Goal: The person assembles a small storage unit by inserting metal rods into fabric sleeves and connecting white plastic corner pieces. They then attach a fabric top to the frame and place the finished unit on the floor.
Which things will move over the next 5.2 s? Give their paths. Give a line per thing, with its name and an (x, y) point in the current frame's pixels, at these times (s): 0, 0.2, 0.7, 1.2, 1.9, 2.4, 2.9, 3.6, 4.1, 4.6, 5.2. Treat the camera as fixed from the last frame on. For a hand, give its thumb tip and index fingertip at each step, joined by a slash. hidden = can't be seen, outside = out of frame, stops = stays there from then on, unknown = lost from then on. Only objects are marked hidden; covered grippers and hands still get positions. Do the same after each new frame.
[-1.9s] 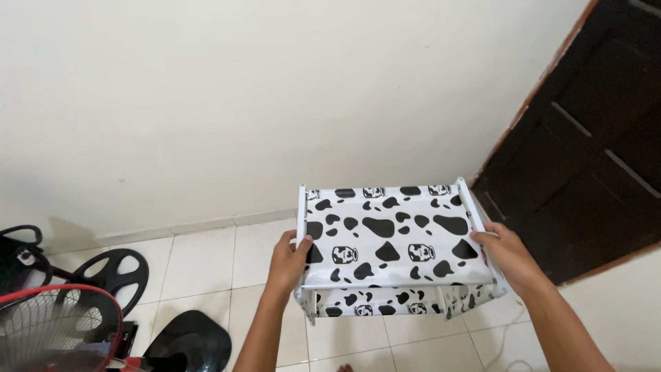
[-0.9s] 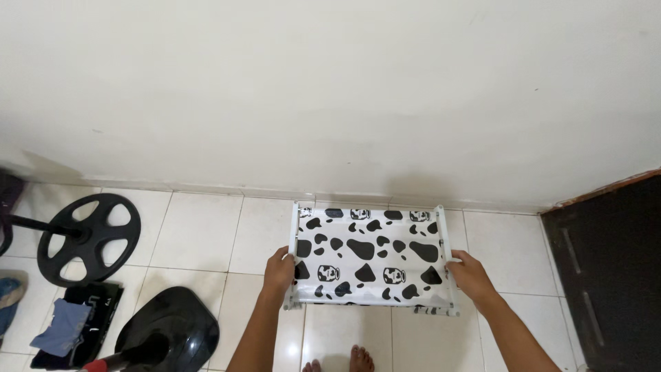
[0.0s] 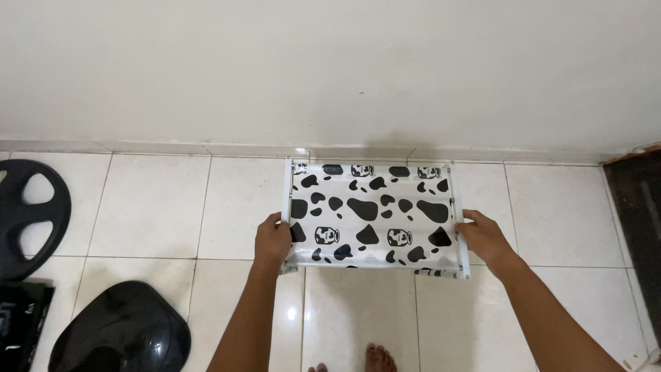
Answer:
left hand: (284, 223)/(287, 215) (285, 223)/(287, 216) (289, 226)/(291, 219) (303, 234)/(285, 221) (311, 251)/(296, 224) (314, 296)/(298, 260) (328, 293)/(307, 244) outside unknown
right hand: (457, 224)/(456, 216) (452, 225)/(451, 216) (438, 224)/(446, 214) (433, 238)/(451, 217) (442, 259)/(449, 233) (499, 313)/(503, 268) (582, 365)/(592, 296) outside unknown

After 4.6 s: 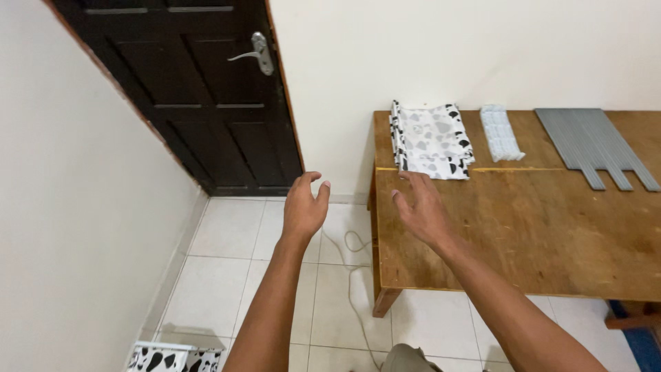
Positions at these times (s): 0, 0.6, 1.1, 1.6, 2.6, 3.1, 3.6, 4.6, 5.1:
cow-print fabric sleeve panel: (432, 134) (432, 134) (432, 134) (432, 134) (433, 142) (445, 196) (460, 209) (459, 228) (460, 229)
gray metal rod: (552, 138) (552, 138) (552, 138) (552, 138) (552, 138) (552, 138) (552, 138) (552, 138) (562, 148)
left hand: (326, 183)/(317, 174) (429, 181)/(419, 179) (438, 197)/(425, 195) (439, 194)/(428, 194) (434, 186)/(424, 187) (434, 204)/(425, 203) (416, 226)/(405, 217) (414, 243)/(407, 238) (415, 245)/(406, 240)
right hand: (396, 193)/(402, 173) (487, 190)/(491, 179) (489, 183)/(490, 178) (463, 167)/(464, 170) (452, 177)/(453, 183) (479, 233)/(482, 237) (499, 252)/(502, 256) (548, 197)/(554, 182) (547, 201)/(553, 188)

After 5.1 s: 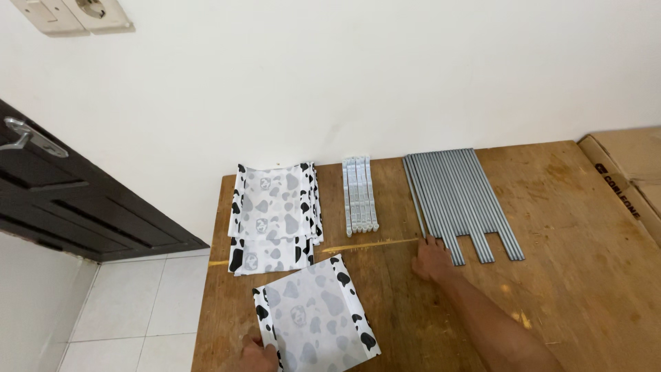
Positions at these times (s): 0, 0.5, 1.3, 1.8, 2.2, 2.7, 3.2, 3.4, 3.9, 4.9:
cow-print fabric sleeve panel: (315, 317) (316, 318) (282, 275) (268, 219) (247, 228) (243, 230) (213, 216) (210, 214) (216, 223) (229, 234)
gray metal rod: (415, 202) (415, 225) (407, 253) (366, 194) (316, 251) (317, 250) (307, 250) (301, 250) (285, 253) (272, 238)
left hand: (267, 344)/(259, 337) (274, 334)/(269, 333) (293, 250)/(299, 250) (258, 199)/(266, 203) (228, 194)/(235, 194) (227, 196)/(235, 198) (190, 192)/(193, 193) (182, 190)/(186, 193) (220, 203)/(221, 204) (243, 219)/(245, 221)
right hand: (415, 260)/(423, 238) (416, 278)/(423, 268) (403, 293)/(416, 306) (387, 252)/(391, 276) (357, 282)/(376, 300) (357, 283)/(375, 305) (347, 291)/(355, 298) (340, 290)/(345, 285) (312, 291)/(319, 284) (308, 278)/(311, 280)

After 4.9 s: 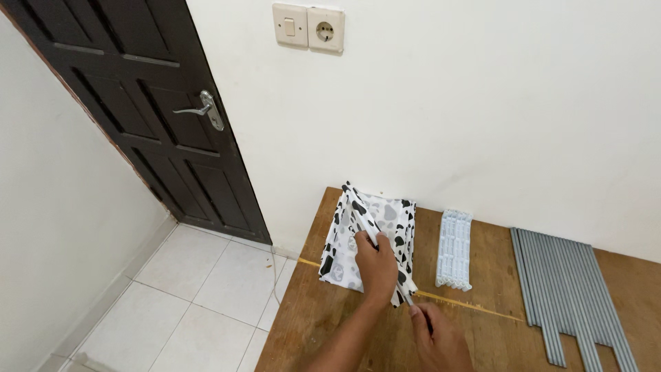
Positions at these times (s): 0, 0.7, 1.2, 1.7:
cow-print fabric sleeve panel: (378, 243) (386, 251) (409, 264) (425, 310)
gray metal rod: (384, 260) (387, 259) (396, 260) (403, 305)
left hand: (381, 234)/(377, 236) (389, 246)/(388, 249) (405, 252)/(407, 256) (412, 301)/(419, 298)
right hand: (416, 312)/(415, 315) (416, 312)/(401, 325) (469, 301)/(464, 329) (447, 317)/(420, 314)

